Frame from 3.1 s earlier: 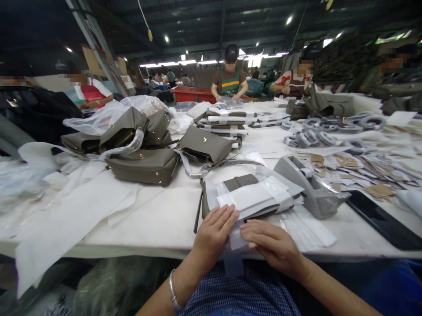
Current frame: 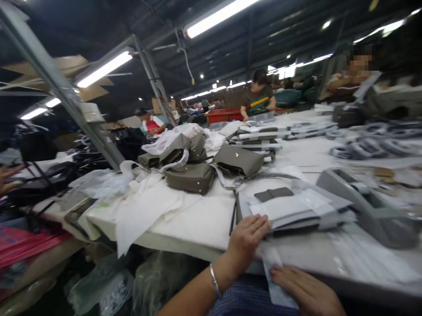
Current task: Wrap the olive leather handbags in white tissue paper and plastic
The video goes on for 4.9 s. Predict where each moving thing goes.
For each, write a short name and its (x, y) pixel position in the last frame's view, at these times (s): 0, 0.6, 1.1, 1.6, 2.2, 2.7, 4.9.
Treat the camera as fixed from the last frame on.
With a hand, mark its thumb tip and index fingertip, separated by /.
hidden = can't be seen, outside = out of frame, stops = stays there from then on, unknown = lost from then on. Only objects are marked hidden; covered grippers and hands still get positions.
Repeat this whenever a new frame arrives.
olive handbag in white wrapping: (287, 207) (285, 208) (284, 206) (283, 205) (282, 208) (278, 202) (272, 203)
white tissue strip: hidden (274, 256) (273, 244) (265, 250) (271, 260) (259, 217) (260, 210)
left hand: (266, 236)/(273, 225) (261, 234)/(272, 223) (262, 231)/(269, 220) (257, 228)/(267, 221) (257, 230)/(267, 223) (255, 226)/(260, 225) (260, 228)/(263, 214)

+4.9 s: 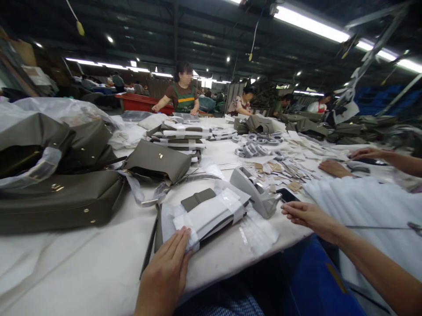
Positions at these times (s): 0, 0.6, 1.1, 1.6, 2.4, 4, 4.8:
right hand: (282, 205)/(281, 210) (220, 220)/(220, 225) (186, 223)/(184, 226) (178, 224)/(179, 216) (181, 226)/(170, 198) (234, 143)/(234, 149) (243, 143)/(246, 141)

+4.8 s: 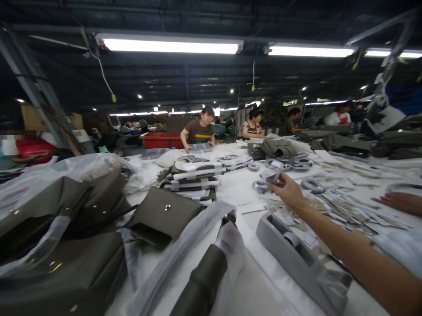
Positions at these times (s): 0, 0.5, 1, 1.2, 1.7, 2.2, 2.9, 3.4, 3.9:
coiled wrapped shoulder strap: (272, 174) (201, 286) (200, 284) (195, 288) (204, 290) (214, 279) (219, 285) (218, 295) (226, 293)
brown cardboard strip: hidden hidden hidden hidden hidden hidden (312, 226) outside outside
right hand: (268, 183)/(271, 179) outside/(203, 315) outside/(175, 315) outside/(169, 312) (334, 243)/(320, 236) (308, 241)/(307, 235) (312, 222)/(302, 211) outside/(267, 313) outside

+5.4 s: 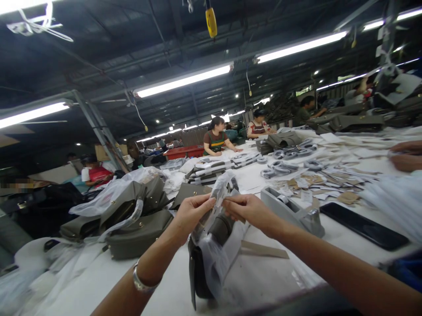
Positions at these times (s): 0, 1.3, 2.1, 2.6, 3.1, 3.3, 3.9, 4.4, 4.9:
olive handbag in white wrapping: (214, 250) (209, 253) (210, 253) (213, 258) (213, 255) (214, 251) (218, 238) (216, 236) (211, 239)
coiled wrapped shoulder strap: (224, 195) (216, 195) (216, 192) (214, 191) (215, 192) (214, 194) stops
small white paper band: (220, 202) (221, 207) (208, 200) (209, 198) (209, 196) (210, 198) (206, 199) stops
left hand: (219, 199)/(223, 202) (210, 201)/(209, 201) (208, 199)/(208, 206) (203, 207)/(205, 192) (210, 204)/(210, 192) (212, 200)/(213, 197) (207, 200)/(207, 195) (206, 202)/(206, 195) (206, 202)/(208, 199)
right hand: (223, 203)/(223, 214) (220, 198)/(215, 199) (213, 197)/(216, 207) (206, 198)/(214, 209) (213, 198)/(211, 203) (213, 199)/(213, 206) (296, 198)/(302, 209) (318, 217)/(319, 220) (311, 227)/(313, 230)

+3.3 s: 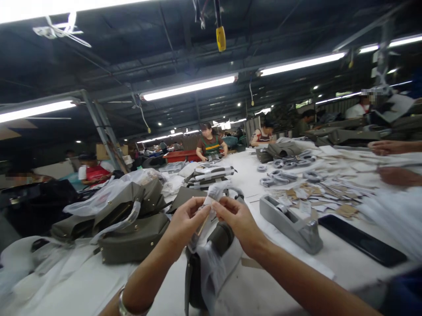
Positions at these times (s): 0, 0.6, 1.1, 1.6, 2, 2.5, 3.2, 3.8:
olive handbag in white wrapping: (212, 256) (216, 246) (214, 245) (212, 246) (203, 258) (206, 263) (208, 258) (210, 257)
coiled wrapped shoulder strap: (214, 198) (211, 199) (212, 199) (213, 200) (218, 203) (223, 203) (220, 203) (218, 200)
small white paper band: (210, 203) (205, 203) (207, 205) (208, 205) (214, 208) (217, 213) (214, 209) (212, 208)
left hand: (213, 204)/(213, 202) (207, 205)/(206, 200) (206, 206)/(206, 200) (206, 206)/(208, 204) (214, 213)/(213, 209) (215, 220)/(215, 215) (212, 211)/(213, 210) (210, 216)/(208, 209)
right hand: (213, 203)/(213, 211) (295, 207)/(300, 219) (316, 228)/(317, 230) (309, 238)/(311, 241) (222, 217)/(224, 225) (218, 216)/(221, 226) (227, 209)/(228, 212) (214, 205)/(228, 185)

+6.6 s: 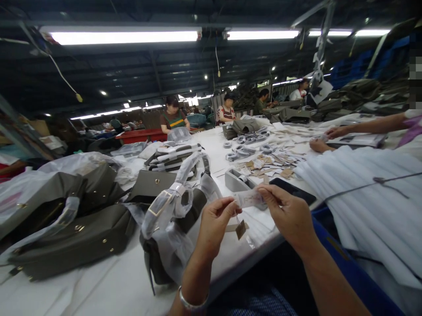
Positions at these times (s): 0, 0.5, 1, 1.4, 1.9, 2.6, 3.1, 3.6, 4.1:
olive handbag in white wrapping: (177, 226) (177, 226) (177, 226) (177, 226) (177, 226) (177, 226) (177, 226) (167, 227) (172, 227)
brown hang tag with string: (241, 229) (238, 224) (249, 234) (245, 219) (236, 224) (216, 249) (183, 228) (172, 232) (167, 239)
small clear plastic sleeve: (249, 199) (252, 200) (253, 199) (257, 197) (246, 212) hidden hidden hidden hidden
left hand: (237, 202)/(239, 200) (237, 206)/(237, 202) (241, 203)/(242, 204) (221, 196)/(223, 203) (206, 194)/(208, 197) (199, 222)/(203, 221) (146, 215)/(150, 212) (147, 215)/(148, 222) (115, 229)/(122, 220)
right hand: (261, 191)/(256, 189) (267, 193)/(261, 190) (270, 195)/(263, 189) (271, 190)/(266, 187) (251, 204)/(245, 209) (211, 246)/(202, 242) (179, 222)/(180, 232) (163, 232)/(165, 220) (180, 241)/(177, 234)

